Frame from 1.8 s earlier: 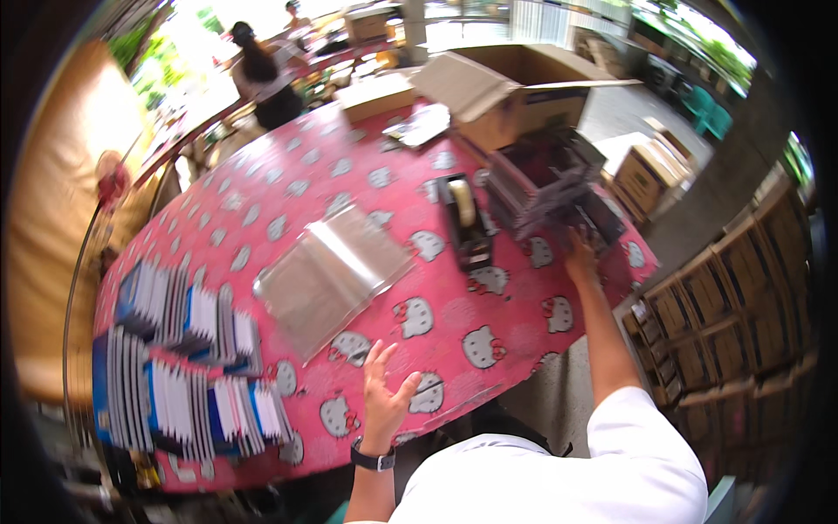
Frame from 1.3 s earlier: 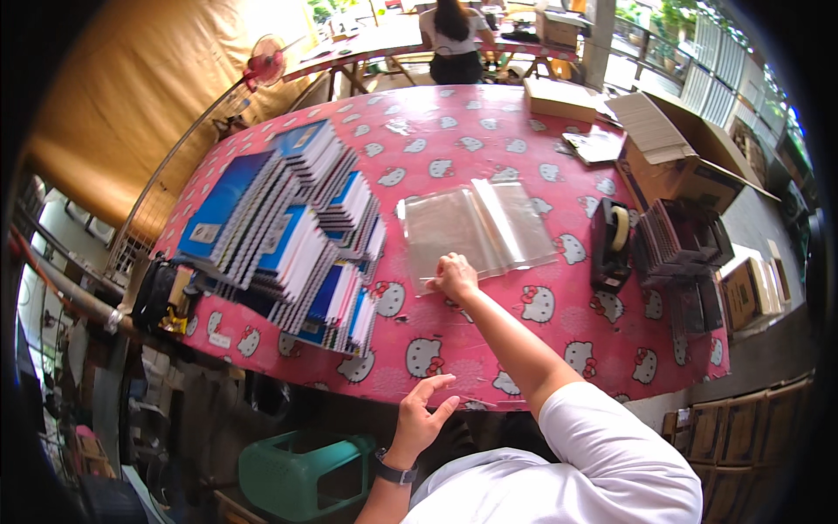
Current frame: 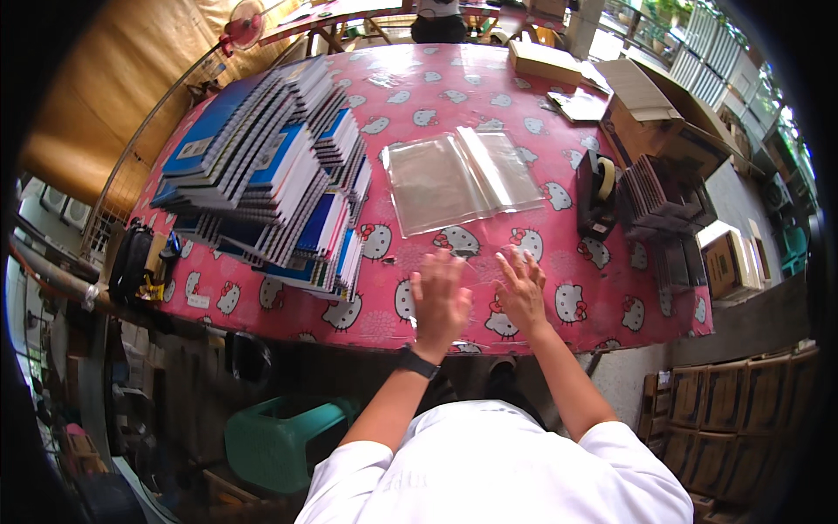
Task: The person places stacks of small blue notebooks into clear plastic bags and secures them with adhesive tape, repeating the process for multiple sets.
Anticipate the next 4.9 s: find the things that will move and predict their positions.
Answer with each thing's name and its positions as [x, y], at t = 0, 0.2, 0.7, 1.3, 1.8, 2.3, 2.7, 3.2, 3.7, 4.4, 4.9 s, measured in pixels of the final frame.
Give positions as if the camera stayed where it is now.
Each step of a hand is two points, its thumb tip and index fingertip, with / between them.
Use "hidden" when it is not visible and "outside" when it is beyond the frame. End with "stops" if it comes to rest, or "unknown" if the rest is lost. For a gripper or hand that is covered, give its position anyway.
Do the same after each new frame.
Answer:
stack of small blue spiral notebooks: [225, 135] [225, 135] [223, 131] [486, 276] [498, 288] [499, 282] [492, 295] [494, 282] [488, 266] [480, 262] [489, 264]
left hand: [459, 295]/[452, 259] [476, 309]/[465, 274] [182, 212]/[189, 199] [482, 309]/[462, 253] [496, 322]/[470, 256] [501, 312]/[471, 255] [492, 320]/[473, 271] [492, 307]/[473, 271] [488, 266]/[458, 270] [489, 272]/[447, 254] [462, 266]/[458, 259]
right hand: [494, 287]/[503, 259] [490, 266]/[498, 242] [247, 67]/[275, 74] [508, 301]/[505, 230] [503, 316]/[512, 257] [524, 305]/[520, 248] [498, 318]/[503, 264] [504, 303]/[505, 265] [548, 278]/[555, 273] [479, 334]/[466, 322] [503, 273]/[500, 245]

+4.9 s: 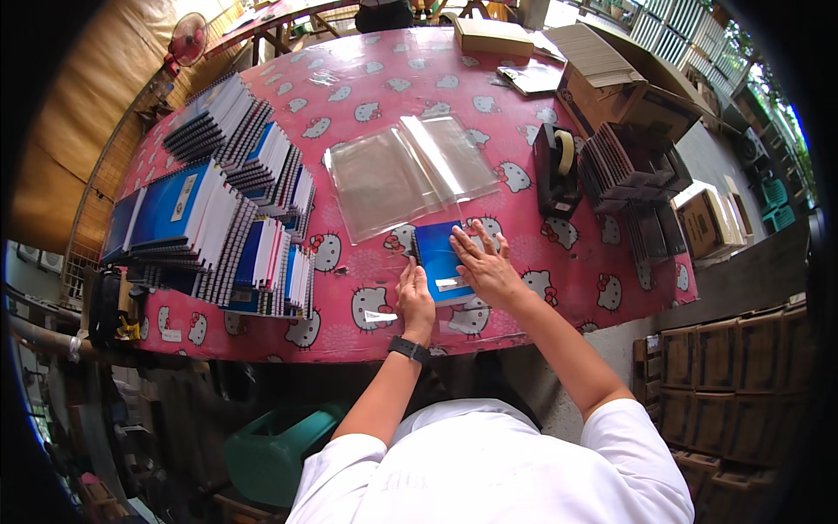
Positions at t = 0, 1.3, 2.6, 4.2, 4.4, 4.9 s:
left hand: [415, 267]/[412, 259] [388, 282]/[362, 270] [419, 275]/[404, 255] [436, 282]/[436, 246] [433, 280]/[425, 242] [445, 282]/[430, 246]
right hand: [459, 268]/[452, 239] [456, 279]/[443, 246] [436, 251]/[444, 254] [455, 299]/[442, 249] [454, 300]/[441, 248] [448, 305]/[440, 249]

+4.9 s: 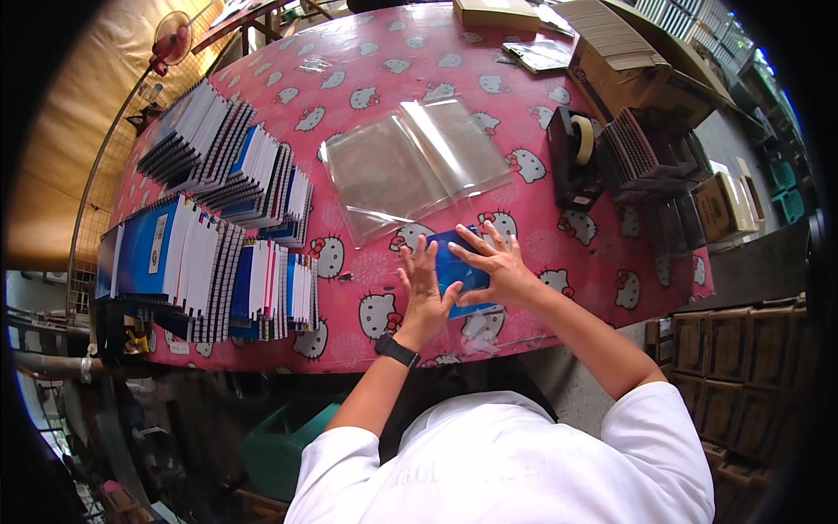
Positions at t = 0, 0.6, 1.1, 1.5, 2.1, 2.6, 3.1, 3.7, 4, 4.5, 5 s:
piece of clear adhesive tape: hidden hidden hidden hidden [585, 169] [513, 228] [507, 268] hidden hidden hidden hidden
left hand: [457, 284]/[439, 246] [453, 289]/[430, 249] [465, 286]/[458, 249] [474, 285]/[464, 243] [469, 284]/[457, 243] [476, 283]/[455, 228] [446, 284]/[414, 242] [459, 311]/[436, 256] [421, 327]/[417, 292] [448, 321]/[443, 285] [437, 331]/[453, 291]

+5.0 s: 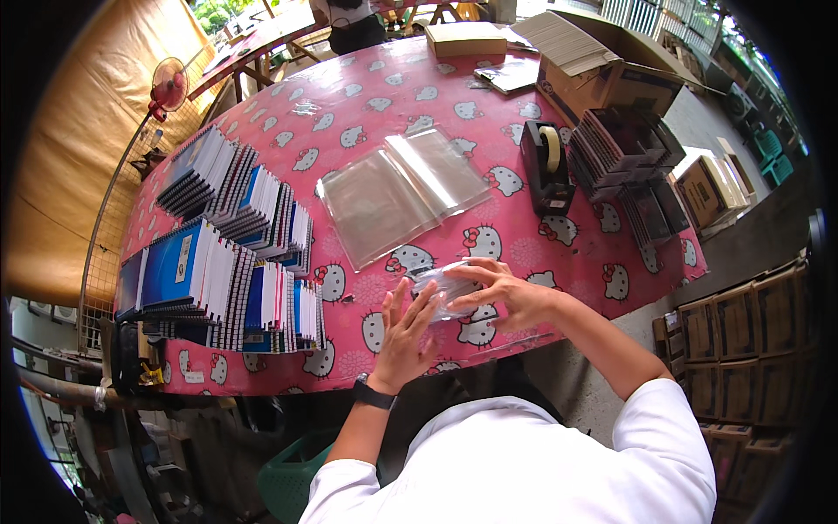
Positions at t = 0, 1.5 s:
right hand: [503, 325]/[451, 310] [466, 308]/[450, 291]

